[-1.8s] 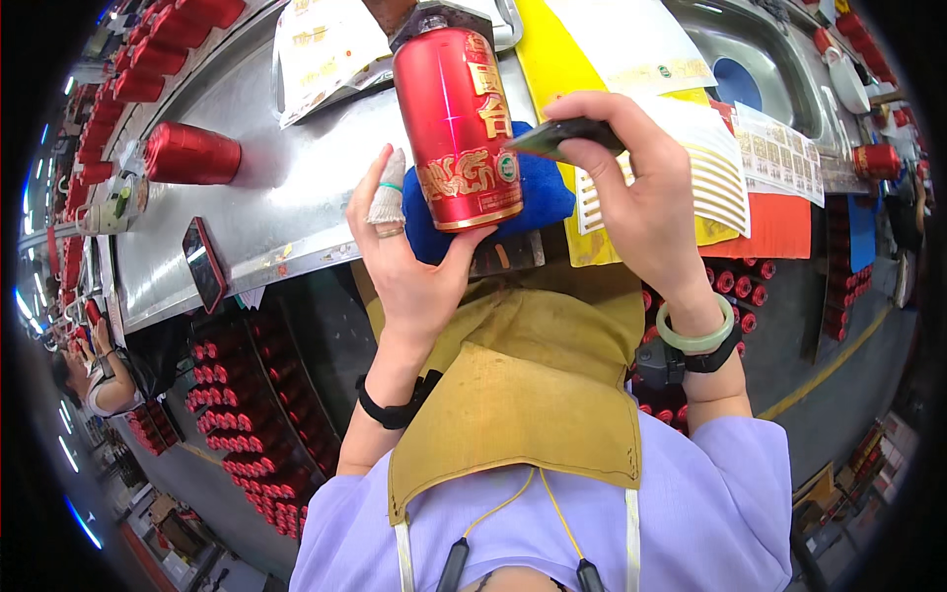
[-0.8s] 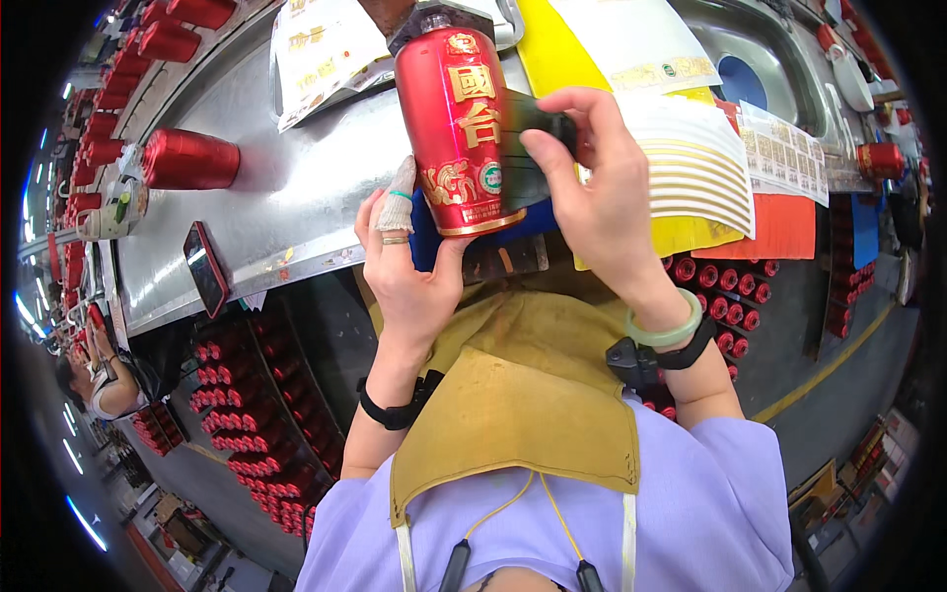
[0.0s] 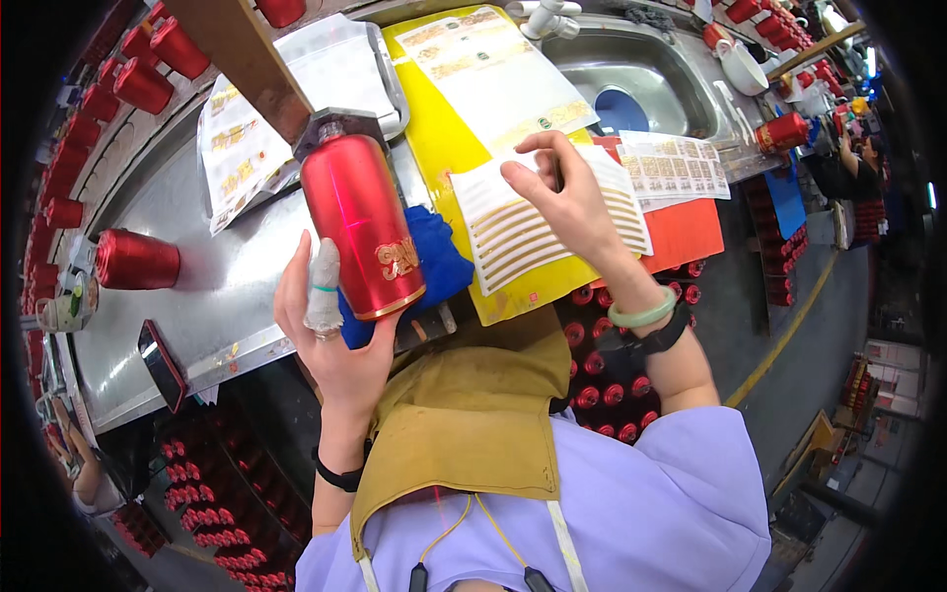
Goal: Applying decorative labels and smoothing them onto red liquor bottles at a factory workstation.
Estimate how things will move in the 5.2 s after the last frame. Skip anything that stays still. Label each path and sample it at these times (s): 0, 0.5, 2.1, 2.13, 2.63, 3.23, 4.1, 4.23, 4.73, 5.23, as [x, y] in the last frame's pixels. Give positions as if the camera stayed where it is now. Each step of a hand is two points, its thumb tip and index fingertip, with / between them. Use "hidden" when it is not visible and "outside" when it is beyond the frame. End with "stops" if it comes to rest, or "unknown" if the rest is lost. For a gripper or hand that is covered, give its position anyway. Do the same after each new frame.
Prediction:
red liquor bottle: [361, 222] [363, 223] [348, 232] [347, 231] stops
dark green scraper card: [555, 170] hidden [379, 160] [384, 146] [419, 154] [418, 156] [432, 197] [422, 200] [412, 283] [410, 283]
square gold seal decal: hidden [651, 149] [363, 204] stops
left hand: [394, 295]/[324, 246] [382, 305]/[320, 250] [380, 228]/[339, 189] [379, 229]/[339, 191] [377, 226]/[337, 185] [372, 222]/[333, 184] [358, 225]/[327, 189] [347, 226]/[319, 189] [351, 228]/[325, 187] unknown
right hand: [508, 173]/[518, 158] [665, 134]/[670, 133] [379, 161]/[355, 145] [380, 158]/[362, 139] [354, 174]/[393, 157] [351, 186]/[391, 155] [386, 144]/[390, 148] [411, 168]/[403, 158] [405, 258]/[403, 237] [401, 259]/[399, 240]

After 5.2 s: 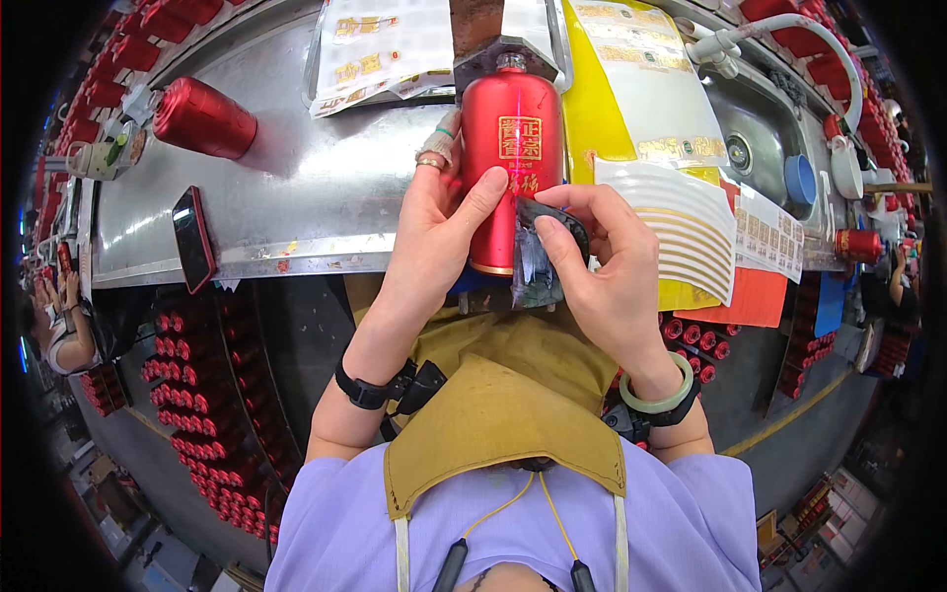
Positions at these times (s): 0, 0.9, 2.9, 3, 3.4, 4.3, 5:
red liquor bottle: [513, 169] [514, 166] [513, 175] [513, 175] [513, 175] [535, 171] [561, 204]
dark green scraper card: [543, 252] [587, 160] hidden hidden hidden [604, 60] [531, 32]
right hand: [543, 224]/[547, 204] [526, 159]/[553, 153] [558, 133]/[545, 118] [555, 151]/[538, 138] [513, 127]/[506, 113] [618, 50]/[609, 6] [488, 53]/[533, 29]

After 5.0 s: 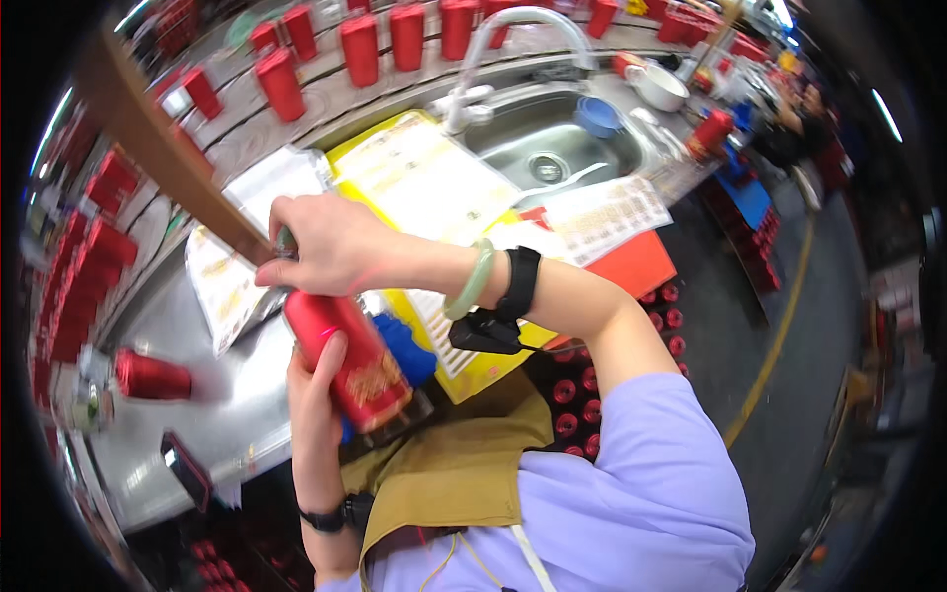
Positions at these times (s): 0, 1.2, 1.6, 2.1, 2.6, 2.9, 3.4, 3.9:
red liquor bottle: [346, 352] [687, 112] [723, 117] [681, 108] stops
red liquor bottle: [152, 376] [152, 376] [152, 376] [151, 379] [319, 372] [351, 338] stops
dark green scraper card: [286, 243] hidden hidden [599, 203] [520, 216] [474, 226] [404, 242] hidden
left hand: [339, 338]/[334, 320] [192, 418]/[171, 446] [212, 365]/[171, 387] [157, 352]/[135, 384] [286, 342]/[293, 318] [318, 300]/[332, 297] [254, 303]/[236, 298] [277, 266]/[272, 267]
right hand: [267, 279]/[290, 236] [706, 97]/[710, 98] [727, 92]/[729, 81] [579, 193]/[556, 170] [329, 360]/[331, 277] [344, 312]/[357, 265] [375, 257]/[363, 237] [275, 197]/[262, 198]

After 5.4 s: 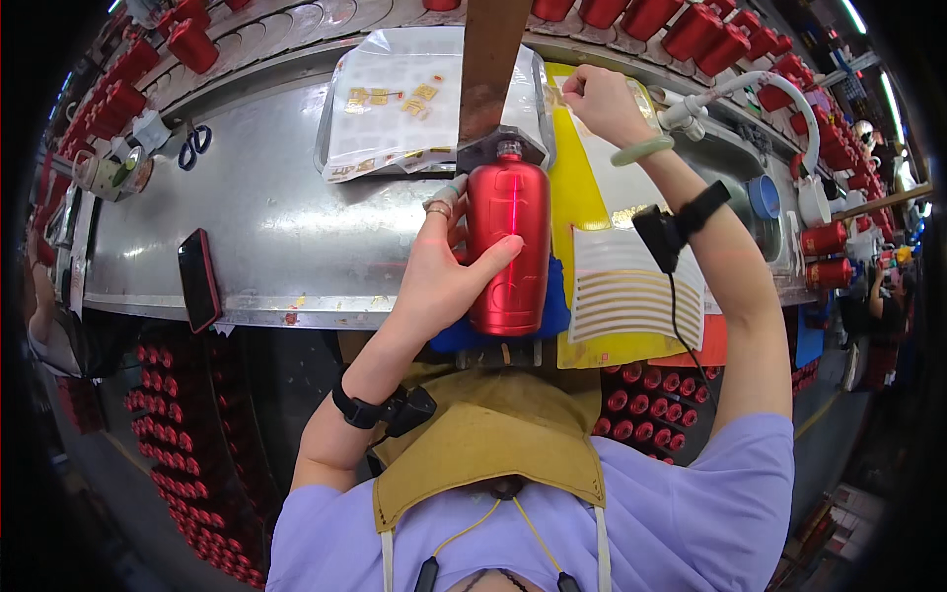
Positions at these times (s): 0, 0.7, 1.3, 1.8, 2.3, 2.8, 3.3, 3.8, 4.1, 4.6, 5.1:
dark green scraper card: hidden [554, 181] [566, 181] [566, 184] [579, 200] [578, 214] [572, 195] [571, 190] [570, 186] [569, 243] [493, 217]
large gold character decal: [561, 98] [519, 229] [511, 237] [510, 236] [510, 236] [511, 240] [514, 238] [514, 235] [513, 235] [512, 233] [513, 241]
left hand: [518, 240]/[474, 182] [524, 251]/[470, 184] [517, 245]/[470, 191] [517, 249]/[469, 189] [508, 230]/[464, 179] [493, 221]/[463, 178] [496, 220]/[472, 181] [496, 219]/[456, 171] [479, 222]/[457, 180] [505, 253]/[458, 192] [454, 227]/[441, 197]
right hand: [565, 95]/[572, 95] [525, 178]/[517, 152] [505, 186]/[516, 170] [503, 185]/[513, 171] [526, 180]/[528, 164] [520, 207]/[531, 176] [511, 184]/[533, 181] [537, 141]/[515, 128] [573, 158]/[555, 145] [522, 259]/[547, 193] [533, 243]/[521, 226]

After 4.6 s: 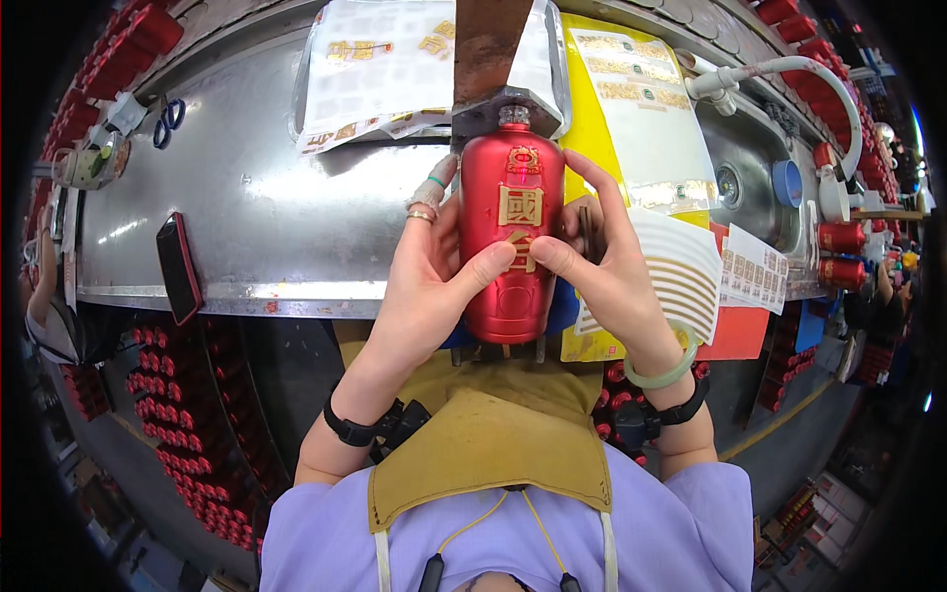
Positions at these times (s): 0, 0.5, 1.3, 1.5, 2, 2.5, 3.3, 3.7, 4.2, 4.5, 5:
dark green scraper card: [586, 231] [497, 205] [572, 204] [587, 215] [611, 204] [625, 221] [457, 216] [545, 202] [674, 139] [665, 127] [673, 142]
large gold character decal: [519, 219] [521, 230] [518, 217] [518, 215] [524, 239] [524, 239] [524, 239] [523, 228] [521, 221] stops
gold band decal with green emblem: [641, 93] [641, 93] [641, 93] [641, 93] [641, 93] [641, 93] [641, 93] [641, 93] [641, 93] [636, 97] [672, 134]
left hand: [511, 244]/[456, 162] [449, 211]/[436, 168] [505, 231]/[475, 167] [503, 228]/[472, 164] [513, 250]/[521, 161] [475, 265]/[513, 189] [303, 227]/[384, 143] [394, 214]/[450, 181] [537, 248]/[483, 184] [535, 251]/[482, 182] [487, 243]/[435, 163]
right hand: [530, 248]/[563, 167] [546, 239]/[532, 219] [568, 209]/[598, 170] [582, 216]/[610, 186] [615, 209]/[644, 183] [630, 219]/[647, 192] [492, 219]/[472, 198] [560, 227]/[558, 187] [670, 127]/[679, 108] [672, 133]/[665, 110] [699, 152]/[706, 159]

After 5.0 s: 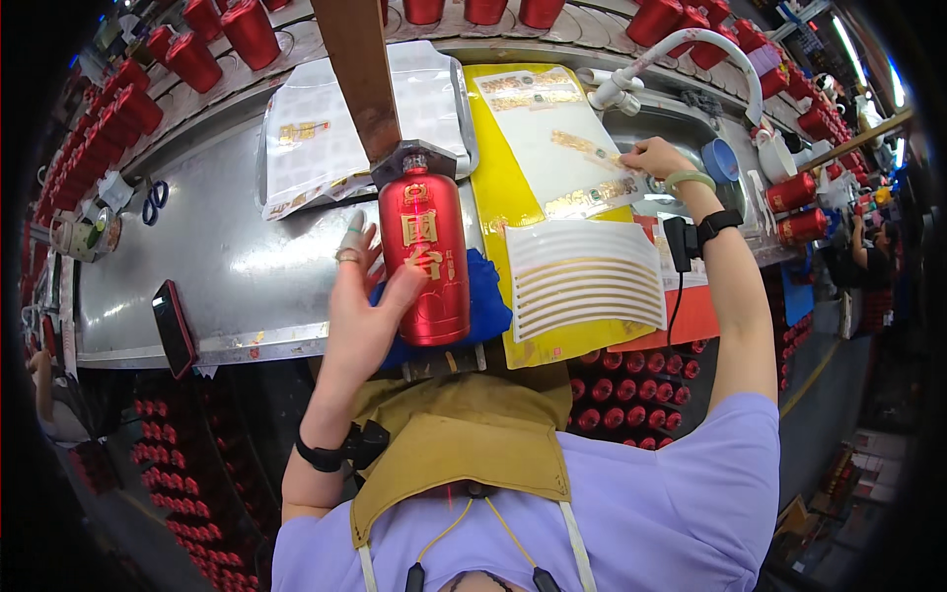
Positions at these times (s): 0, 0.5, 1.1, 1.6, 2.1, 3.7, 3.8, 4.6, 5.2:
dark green scraper card: [561, 150] [508, 172] [519, 287] [517, 295] [519, 291] [519, 291] [526, 289] [513, 287] [511, 285]
gold band decal with green emblem: [590, 149] [422, 268] [433, 306] stops
left hand: [409, 267]/[366, 214] [311, 213]/[419, 183] [394, 299]/[390, 268] [396, 300]/[389, 270] [396, 300]/[388, 271] [398, 303]/[389, 272] [399, 304]/[389, 274] [395, 294]/[388, 268] [394, 296]/[389, 268]
right hand: [617, 158]/[629, 163] [418, 206]/[465, 223] [473, 293]/[492, 295] [476, 285]/[480, 291] [477, 285]/[479, 291] [481, 290]/[487, 289] [484, 291]/[491, 287] [465, 280]/[479, 267] [460, 290]/[482, 265]

